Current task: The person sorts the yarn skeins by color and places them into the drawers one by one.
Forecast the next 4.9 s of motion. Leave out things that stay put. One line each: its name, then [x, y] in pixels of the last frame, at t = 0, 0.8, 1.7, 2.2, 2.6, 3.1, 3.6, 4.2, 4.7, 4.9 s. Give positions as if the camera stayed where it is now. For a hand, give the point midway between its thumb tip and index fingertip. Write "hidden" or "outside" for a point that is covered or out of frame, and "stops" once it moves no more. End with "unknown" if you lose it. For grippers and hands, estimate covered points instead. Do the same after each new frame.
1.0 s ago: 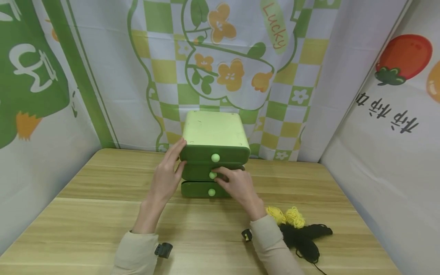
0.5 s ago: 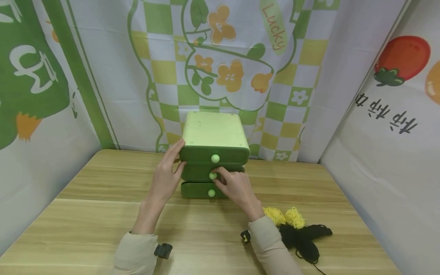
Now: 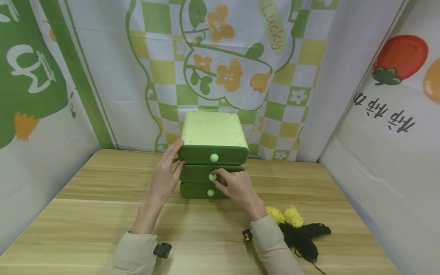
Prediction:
middle green drawer with round knob: [212, 175] [212, 181] stops
right hand: [207, 177] [208, 185] [208, 190] [217, 187] [233, 184] [243, 183] [250, 190] [254, 198] [259, 206] [261, 208]

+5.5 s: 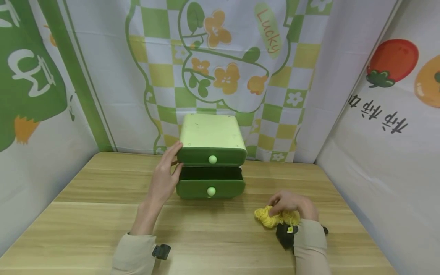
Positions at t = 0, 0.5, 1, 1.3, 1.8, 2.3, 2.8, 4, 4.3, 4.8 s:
larger yellow yarn skein: [267, 217] [265, 206] [260, 195] [257, 187] [250, 176] [238, 170] [221, 171] [193, 176] stops
right hand: [261, 210] [259, 200] [256, 192] [256, 185] [251, 177] [238, 171] [221, 172] [208, 178] [216, 176] [229, 177]

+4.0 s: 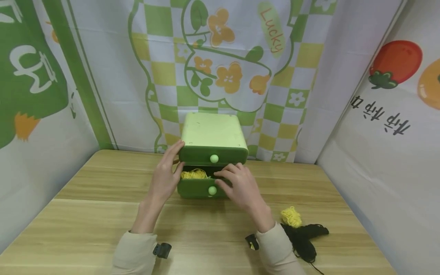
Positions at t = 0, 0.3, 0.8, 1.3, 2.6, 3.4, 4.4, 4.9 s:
smaller yellow yarn skein: [291, 217] [291, 217] [291, 217] [291, 217] [291, 217] [291, 219] [291, 213] [284, 203]
right hand: [210, 177] [217, 175] [231, 176] [247, 183] [275, 201] [279, 213] [281, 207] [276, 200]

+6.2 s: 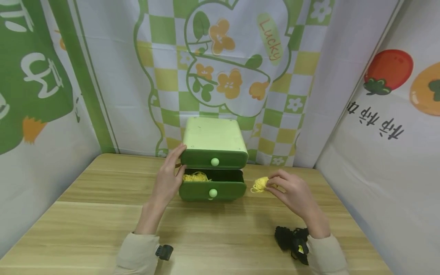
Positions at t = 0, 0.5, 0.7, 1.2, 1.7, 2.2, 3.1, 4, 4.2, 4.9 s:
smaller yellow yarn skein: [261, 184] [244, 175] [239, 172] [226, 174] stops
right hand: [260, 187] [244, 177] [238, 174] [225, 174] [223, 175] [221, 177] [222, 175] [210, 192] [209, 193] [208, 186]

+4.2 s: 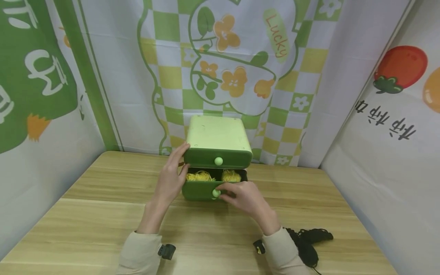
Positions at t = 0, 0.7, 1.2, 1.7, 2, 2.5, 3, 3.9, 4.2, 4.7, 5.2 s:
middle green drawer with round knob: [216, 188] [216, 183] [216, 180] stops
bottom green drawer with round knob: hidden [214, 195] [214, 195] [214, 195] [214, 195] [214, 195] [214, 195] [214, 194] [214, 197] [213, 200] [213, 205]
right hand: [212, 193] [212, 186] [211, 181] [212, 179] [213, 179] [213, 188] [210, 192] [208, 195] [208, 198] [207, 204] [207, 212]

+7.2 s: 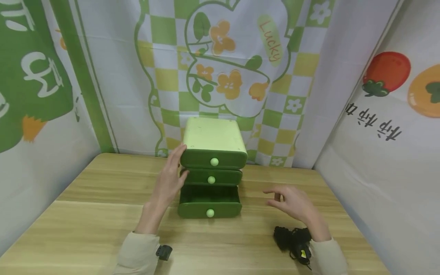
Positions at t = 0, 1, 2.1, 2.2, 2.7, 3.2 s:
black yarn skein with loose strand: [290, 242] [290, 242] [289, 244] [287, 242] [275, 227] [256, 212]
right hand: [257, 196] [271, 228] [268, 232] [267, 230] [258, 217] [245, 204]

